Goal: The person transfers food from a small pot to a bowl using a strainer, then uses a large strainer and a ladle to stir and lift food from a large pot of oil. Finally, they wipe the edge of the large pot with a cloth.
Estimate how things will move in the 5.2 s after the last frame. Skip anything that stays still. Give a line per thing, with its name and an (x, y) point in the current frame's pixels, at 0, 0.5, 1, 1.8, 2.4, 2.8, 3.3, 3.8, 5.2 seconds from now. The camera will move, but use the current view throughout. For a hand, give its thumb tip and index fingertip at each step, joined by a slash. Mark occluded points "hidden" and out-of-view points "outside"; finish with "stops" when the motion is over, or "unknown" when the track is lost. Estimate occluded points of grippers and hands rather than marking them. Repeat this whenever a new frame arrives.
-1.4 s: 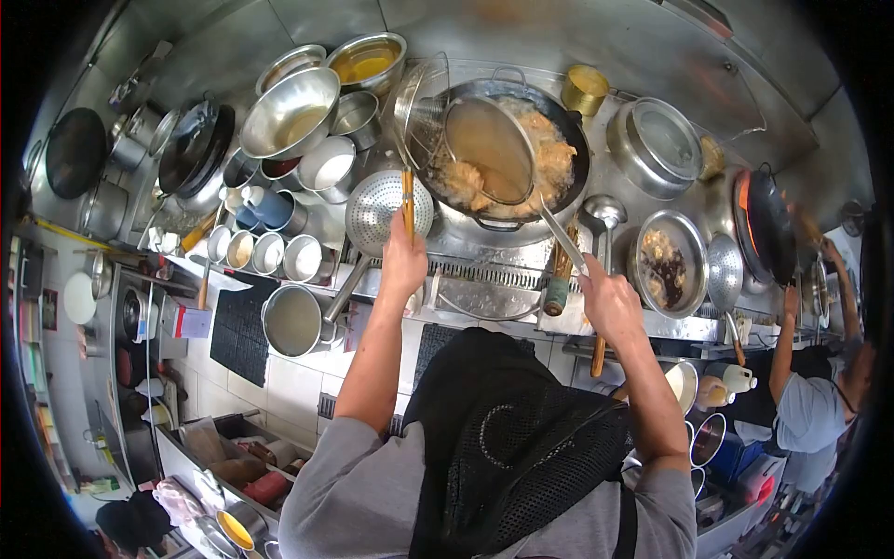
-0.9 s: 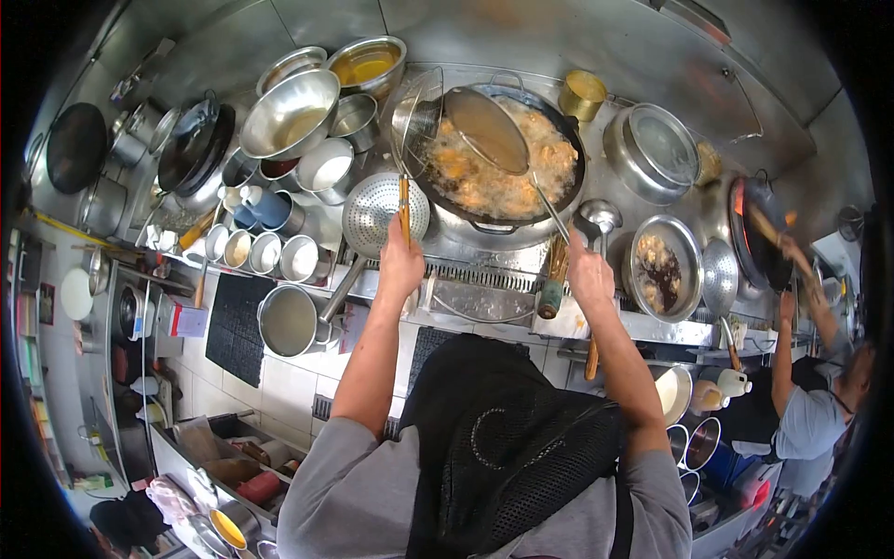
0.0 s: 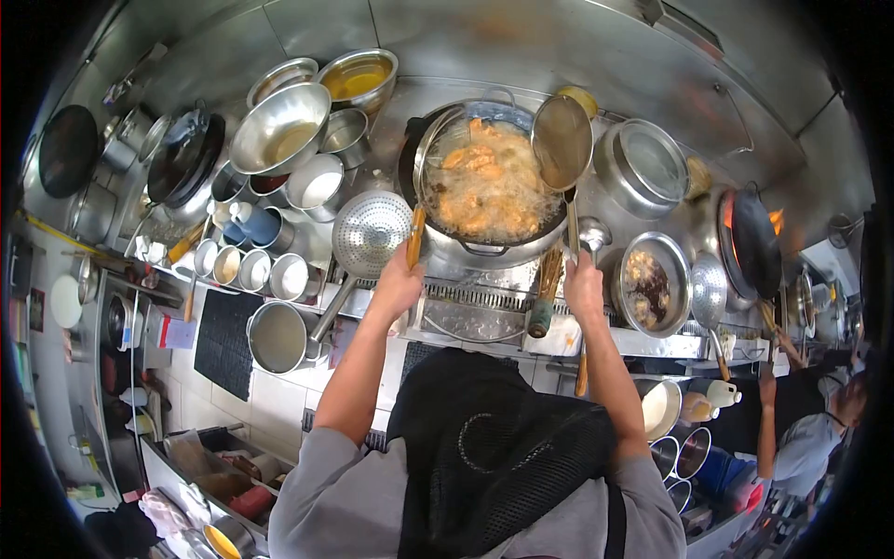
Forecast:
wire spider strainer with wooden handle: (464, 165) (412, 151) (421, 156) (452, 147) (432, 144) (428, 147) (428, 141) (454, 142) (479, 177)
fine mesh skimmer with metal handle: (562, 145) (522, 143) (550, 120) (538, 155) (536, 135) (493, 160) (531, 154) (541, 169) (564, 177)
left hand: (419, 262)/(414, 238) (396, 265)/(383, 232) (403, 266)/(391, 235) (422, 245)/(418, 219) (408, 252)/(399, 219) (405, 256)/(395, 224) (402, 249)/(391, 214) (415, 247)/(407, 214) (444, 290)/(439, 255)
right hand: (571, 257)/(579, 254) (593, 276)/(596, 258) (593, 244)/(599, 230) (559, 240)/(556, 244) (591, 261)/(599, 244) (545, 282)/(551, 268) (585, 282)/(592, 265) (585, 306)/(593, 288) (592, 309)/(602, 293)

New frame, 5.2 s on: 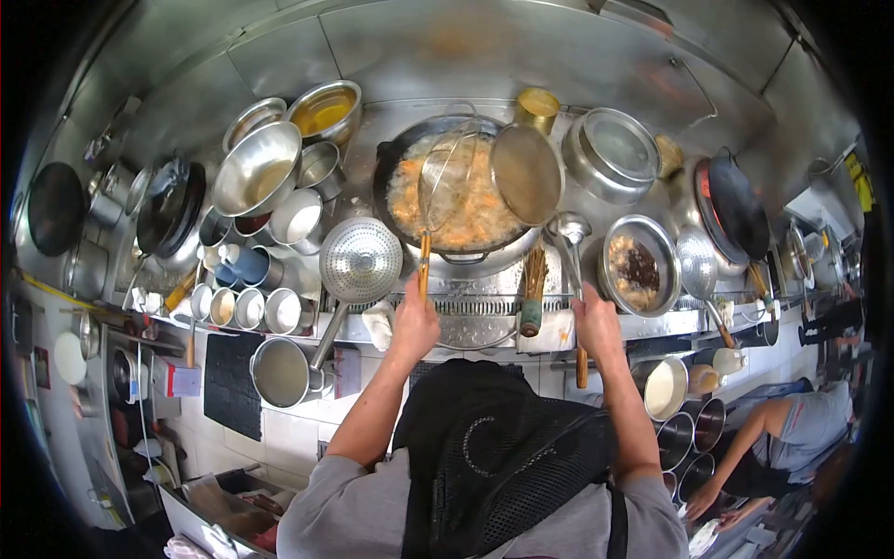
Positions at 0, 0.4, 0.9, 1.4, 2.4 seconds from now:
wire spider strainer with wooden handle: (446, 189) (443, 191) (447, 184) (432, 186) (421, 168)
fine mesh skimmer with metal handle: (528, 176) (493, 175) (492, 160) (506, 162) (501, 160)
left hand: (428, 302)/(419, 269) (419, 297)/(410, 265) (421, 312)/(408, 282) (414, 310)/(397, 278) (412, 249)/(408, 228)
right hand: (576, 299)/(584, 282) (551, 290)/(558, 275) (524, 273)/(532, 267) (549, 266)/(553, 257) (537, 236)/(537, 242)

